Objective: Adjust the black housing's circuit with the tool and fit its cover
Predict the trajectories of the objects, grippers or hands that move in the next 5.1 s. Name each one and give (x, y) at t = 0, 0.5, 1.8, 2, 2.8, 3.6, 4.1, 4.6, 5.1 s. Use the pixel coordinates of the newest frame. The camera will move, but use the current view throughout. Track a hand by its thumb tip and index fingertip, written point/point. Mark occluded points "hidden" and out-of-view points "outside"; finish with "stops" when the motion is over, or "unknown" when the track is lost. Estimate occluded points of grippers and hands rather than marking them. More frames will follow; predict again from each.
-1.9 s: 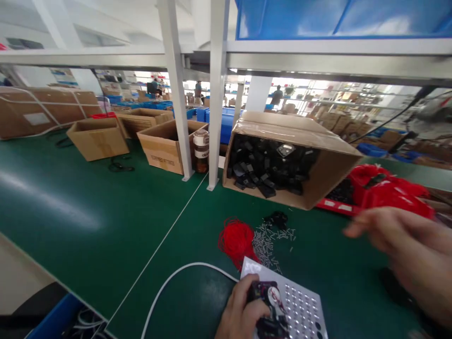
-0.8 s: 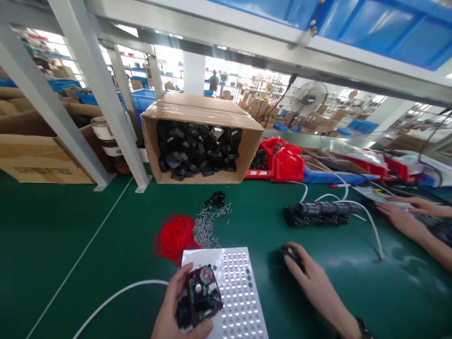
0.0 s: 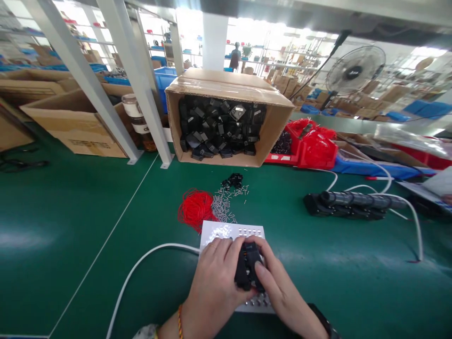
black housing with circuit board and white cable: (243, 266) (228, 255) (213, 253) (213, 250) (220, 261) (228, 273) (227, 259) (226, 255) (226, 254)
black plastic cover: (254, 265) (240, 257) (220, 260) (219, 259) (224, 269) (226, 277) (269, 244) (283, 251) (283, 251)
long metal tweezers: (278, 251) (265, 260) (249, 262) (245, 258) hidden (245, 303) (285, 292) (331, 278) (278, 289)
left hand: (249, 283)/(246, 241) (239, 275)/(228, 237) (221, 237)/(226, 235) (214, 228)/(223, 233) (231, 282)/(224, 241) (233, 286)/(234, 249) (235, 281)/(226, 241) (233, 273)/(225, 237) (233, 273)/(223, 237)
right hand: (256, 262)/(246, 241) (245, 263)/(236, 248) (220, 267)/(228, 242) (217, 265)/(222, 242) (235, 277)/(221, 240) (246, 281)/(229, 252) (268, 253)/(272, 227) (337, 269)/(297, 278) (250, 277)/(251, 273)

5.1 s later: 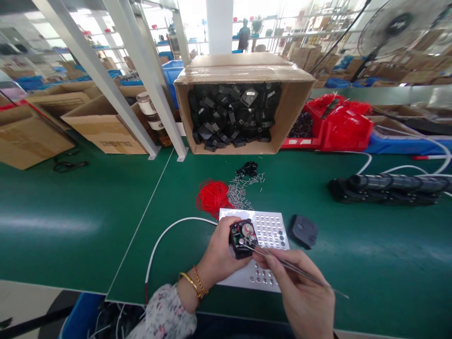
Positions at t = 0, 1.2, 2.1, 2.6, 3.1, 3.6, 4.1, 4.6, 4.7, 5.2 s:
black housing with circuit board and white cable: (243, 238) (242, 237) (242, 237) (243, 237) (244, 229) (243, 233) (271, 255) (257, 251) (249, 244) (237, 241)
black plastic cover: (303, 231) (303, 231) (303, 231) (303, 231) (306, 227) (298, 229) (292, 241) (262, 250) (257, 243) (244, 242)
long metal tweezers: (297, 270) (293, 265) (289, 250) (330, 238) hidden hidden hidden hidden hidden (267, 242)
left hand: (251, 255)/(240, 222) (253, 254)/(241, 223) (254, 253)/(240, 222) (251, 254)/(239, 221) (248, 249)/(245, 228) (247, 249)/(237, 218) (282, 284)/(269, 231) (267, 258)/(261, 221) (262, 258)/(257, 224) (240, 221)/(243, 228)
right hand: (268, 258)/(268, 255) (263, 253)/(261, 252) (261, 244)/(260, 245) (312, 229)/(302, 232) (299, 224)/(317, 211) (289, 228)/(301, 215) (299, 227)/(282, 222) (266, 245)/(261, 220) (264, 242)/(260, 221) (244, 249)/(245, 234)

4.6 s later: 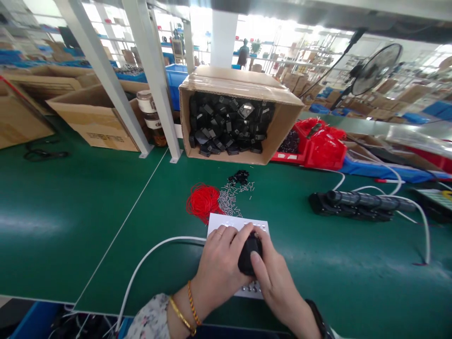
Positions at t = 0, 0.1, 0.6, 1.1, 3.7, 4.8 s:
black housing with circuit board and white cable: (245, 256) (237, 249) (227, 246) (226, 246) hidden (232, 247)
black plastic cover: (252, 254) (247, 247) (235, 246) (233, 246) (303, 239) (303, 239)
long metal tweezers: hidden hidden (255, 248) (253, 250) (349, 247) (281, 267)
left hand: (254, 264)/(251, 227) (248, 264)/(247, 230) (231, 226)/(233, 234) (226, 226)/(232, 230) unknown
right hand: (254, 250)/(251, 226) (253, 247)/(249, 228) (234, 253)/(234, 240) (232, 252)/(232, 239) (364, 233)/(330, 244) (252, 259)/(249, 256)

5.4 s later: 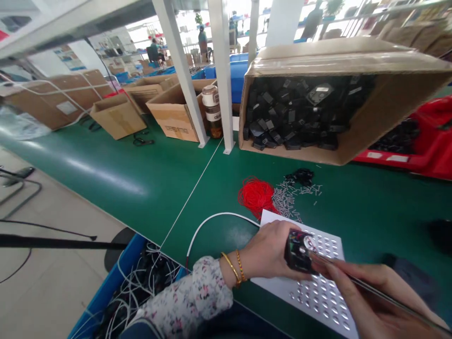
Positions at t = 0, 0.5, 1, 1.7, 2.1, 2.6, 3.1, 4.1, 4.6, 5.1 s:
black housing with circuit board and white cable: (301, 250) (308, 251) (309, 255) (258, 225) (235, 223) (305, 312) (305, 313) (304, 311) (257, 226) (265, 228)
long metal tweezers: (378, 295) (346, 295) (408, 308) outside (292, 308) (372, 288) (360, 284) (362, 285) (364, 272) (310, 238)
white sheet of small metal domes: (304, 271) (304, 271) (304, 271) (304, 271) (304, 271) (304, 271) (304, 271) (304, 271) (300, 265) (295, 262)
left hand: (317, 286)/(304, 233) (328, 287)/(305, 234) (331, 289)/(309, 239) (274, 240)/(252, 209) (244, 230)/(230, 208) outside/(318, 310) outside/(316, 281) outside/(316, 298) (269, 248)/(254, 207) (276, 250)/(267, 212)
right hand: (331, 276)/(329, 270) (324, 283)/(322, 274) (346, 269)/(346, 267) (344, 281)/(334, 274) (289, 292)/(281, 293) (341, 265)/(340, 273) (332, 262)/(325, 269) (332, 263)/(333, 270) (347, 257)/(337, 257) (304, 231)/(301, 236)

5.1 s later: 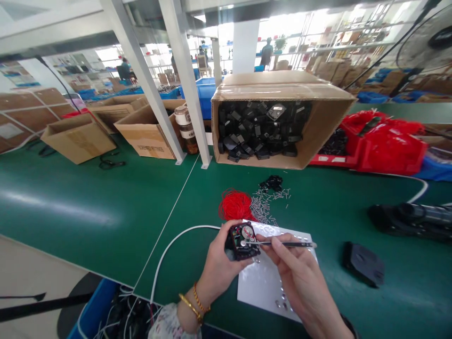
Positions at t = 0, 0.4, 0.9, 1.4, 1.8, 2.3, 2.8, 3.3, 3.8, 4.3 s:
black housing with circuit board and white cable: (243, 241) (243, 240) (243, 239) (242, 239) (242, 239) (243, 238) (243, 234) (240, 240) (277, 271) (250, 257)
black plastic cover: (364, 264) (364, 264) (364, 264) (364, 264) (364, 264) (364, 264) (364, 264) (367, 254) (297, 271) (264, 256)
long metal tweezers: (280, 244) (279, 241) (281, 243) (280, 244) (281, 244) (285, 245) outside (372, 278) (318, 266) (283, 259)
left hand: (255, 262)/(243, 224) (254, 260)/(242, 224) (253, 258)/(242, 223) (253, 258)/(241, 223) (253, 257)/(241, 223) (252, 255)/(233, 218) (245, 246)/(246, 235) (252, 250)/(232, 222) (280, 293)/(276, 251) (258, 274)/(253, 240)
right hand: (275, 238)/(274, 242) (272, 235)/(272, 240) (270, 237)/(269, 240) (271, 237)/(270, 240) (270, 236)/(269, 240) (270, 238)/(268, 239) (404, 258)/(390, 252) (355, 247)/(351, 238) (298, 261)/(283, 243) (268, 266)/(261, 245)

